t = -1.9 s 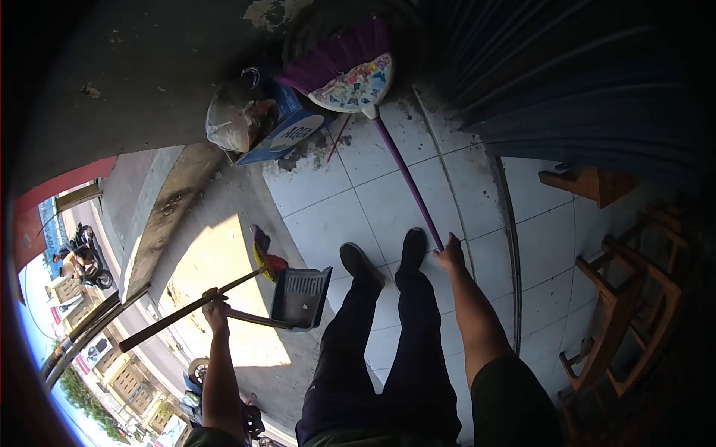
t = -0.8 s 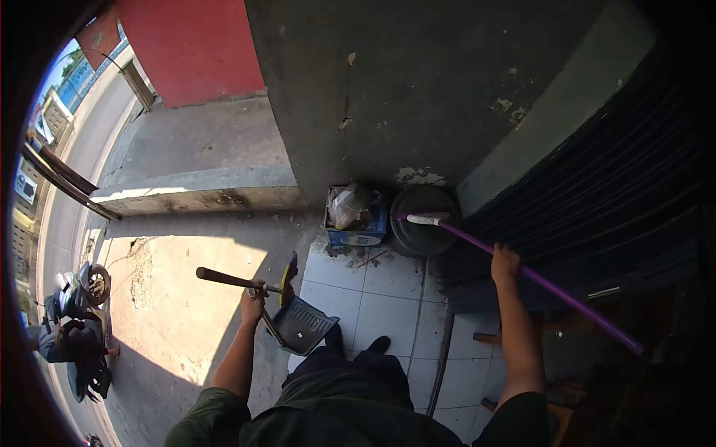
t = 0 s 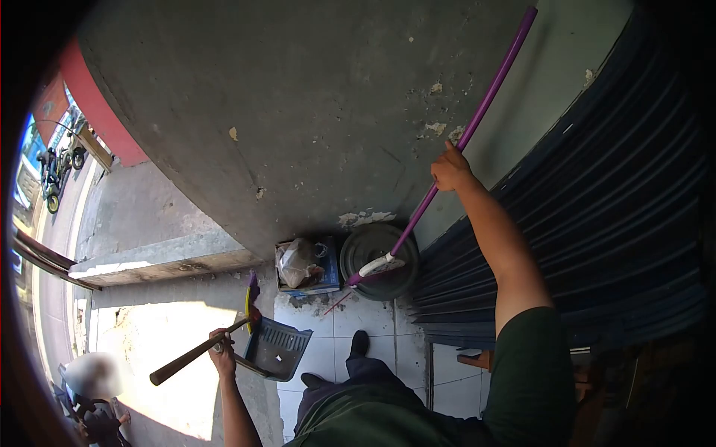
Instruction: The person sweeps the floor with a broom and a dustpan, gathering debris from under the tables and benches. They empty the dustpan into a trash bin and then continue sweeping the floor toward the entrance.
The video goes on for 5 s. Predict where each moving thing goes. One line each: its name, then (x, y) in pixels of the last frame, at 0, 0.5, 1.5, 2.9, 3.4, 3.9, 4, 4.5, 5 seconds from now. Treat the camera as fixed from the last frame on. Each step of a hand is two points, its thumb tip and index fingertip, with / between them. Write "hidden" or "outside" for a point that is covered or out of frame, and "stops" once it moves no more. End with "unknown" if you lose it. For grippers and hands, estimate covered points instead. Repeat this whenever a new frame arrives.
purple broom with patterned white head: (412, 223) (404, 207) (393, 222) stops
multicolored broom with green handle: (235, 326) (247, 324) (272, 365) (256, 349) (308, 353) (269, 348) (284, 350) (333, 362) (342, 375)
gray long-handled dustpan: (274, 349) (288, 343) (216, 369) (237, 409) (235, 396) (242, 398) (242, 401) (245, 386) (261, 376)
thin red straw: (337, 303) (337, 303) (337, 303) (337, 303) (337, 303) (337, 303) (337, 303) (341, 310) (346, 317)
left hand: (227, 333)/(226, 332) (242, 330)/(241, 330) (242, 382)/(241, 372) (228, 426)/(224, 429) (224, 414)/(220, 418) (226, 416)/(223, 419) (227, 416)/(224, 419) (232, 403)/(228, 406) (244, 397)/(239, 399)
right hand: (444, 181)/(444, 178) (394, 217)/(394, 207) (310, 404)/(313, 395) (270, 357)/(273, 356) (345, 378)/(349, 373) (288, 359)/(290, 358) (307, 362)/(309, 361) (365, 400)/(369, 395) (357, 410)/(360, 410)

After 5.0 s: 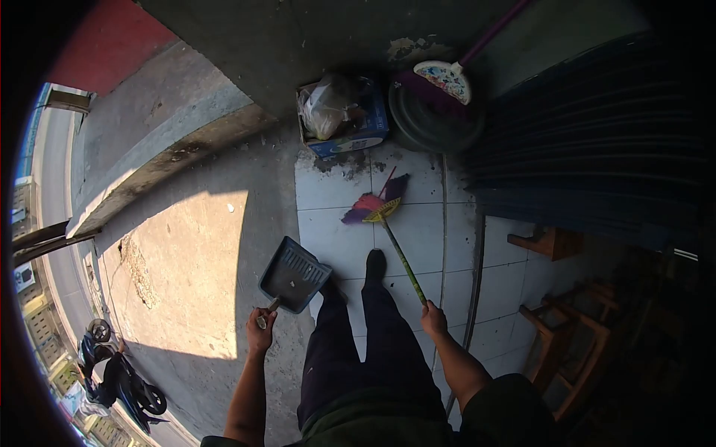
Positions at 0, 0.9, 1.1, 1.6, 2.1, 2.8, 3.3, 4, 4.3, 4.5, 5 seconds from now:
multicolored broom with green handle: (402, 256) (392, 258) (400, 253) (379, 269) (375, 280) (349, 287) (436, 264) (484, 227) (487, 222) (497, 219) (497, 219)
gray long-handled dustpan: (294, 275) (314, 254) (314, 237) (342, 221) (347, 223) (337, 230) (341, 233) (364, 259) (388, 252) (392, 237) (388, 165)
thin red straw: (388, 180) (390, 208) (384, 211) (370, 217) (354, 224) (344, 232) (338, 236) (343, 262) (364, 256) (367, 245) (360, 197)
left hand: (274, 314)/(267, 318) (293, 278)/(286, 280) (295, 256)/(290, 255) (315, 235)/(314, 234) (311, 244)/(310, 238) (306, 254)/(304, 249) (301, 256)/(300, 250) (313, 293)/(310, 290) (334, 279)/(330, 279) (352, 263)/(342, 263) (359, 189)/(347, 195)
right hand: (424, 306)/(426, 305) (419, 320)/(423, 312) (410, 325)/(414, 320) (379, 311)/(379, 315) (384, 357)/(383, 355) (367, 339)/(368, 343) (476, 336)/(474, 337) (531, 229)/(529, 228) (516, 235)/(516, 225) (486, 231)/(488, 222) (446, 157)/(444, 163)

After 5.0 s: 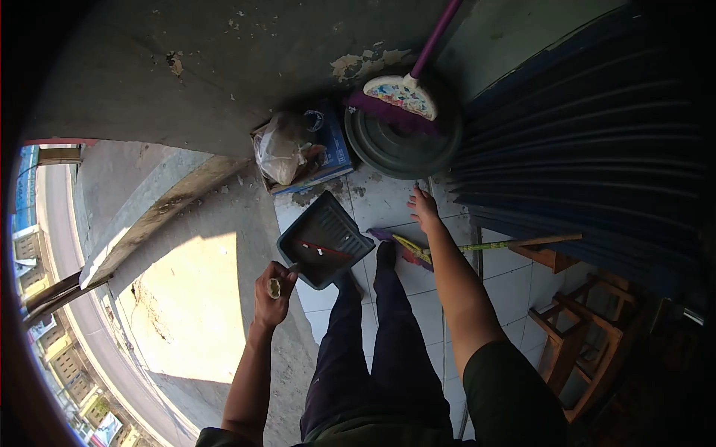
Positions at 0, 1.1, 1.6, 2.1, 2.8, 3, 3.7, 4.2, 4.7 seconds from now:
multicolored broom with green handle: (479, 247) (479, 247) (479, 247) (473, 245) (465, 331) (463, 360) (331, 432) (361, 426) (431, 364)
gray long-handled dustpan: (324, 240) (379, 159) (385, 190) (325, 255) (337, 327) (355, 344) (434, 410) (450, 431) (402, 379)
thin red straw: (324, 249) (379, 154) hidden hidden hidden hidden hidden hidden hidden
left hand: (295, 276)/(284, 283) (316, 128)/(320, 141) (333, 156)/(332, 173) (273, 254)/(270, 279) (259, 339)/(250, 347) (297, 346)/(281, 352) (444, 409)/(439, 411) (463, 435)/(458, 435) (414, 370)/(407, 370)
right hand: (413, 191)/(415, 194) (453, 151)/(431, 165) (440, 155)/(428, 173) (484, 247)/(488, 229) (477, 367)/(480, 364) (461, 402)/(461, 401) outside/(324, 446) (332, 443)/(333, 440) (401, 382)/(397, 381)

